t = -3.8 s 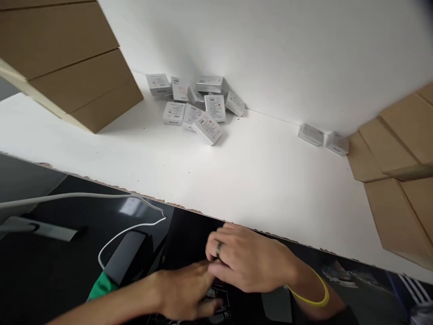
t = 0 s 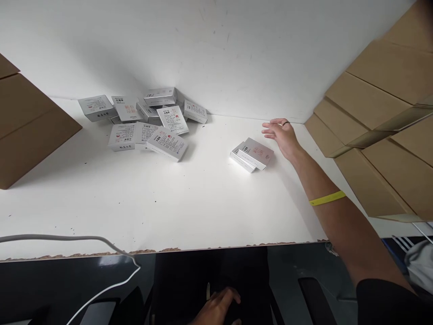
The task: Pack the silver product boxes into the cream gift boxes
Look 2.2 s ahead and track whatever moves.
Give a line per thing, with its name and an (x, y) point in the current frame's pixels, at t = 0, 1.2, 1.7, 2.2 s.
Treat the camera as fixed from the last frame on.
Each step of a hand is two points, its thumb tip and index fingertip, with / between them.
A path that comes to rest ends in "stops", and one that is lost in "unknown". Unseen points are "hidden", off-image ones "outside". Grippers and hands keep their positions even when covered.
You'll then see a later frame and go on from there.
silver product box: (242, 160) (228, 159) (177, 160) (177, 160)
silver product box: (256, 153) (244, 162) (217, 146) (217, 146)
left hand: outside/(241, 308) outside/(243, 310) (241, 321)/(238, 303) outside/(236, 302)
right hand: (264, 127)/(268, 125) (235, 164)/(233, 151) (165, 160)/(167, 122) unknown

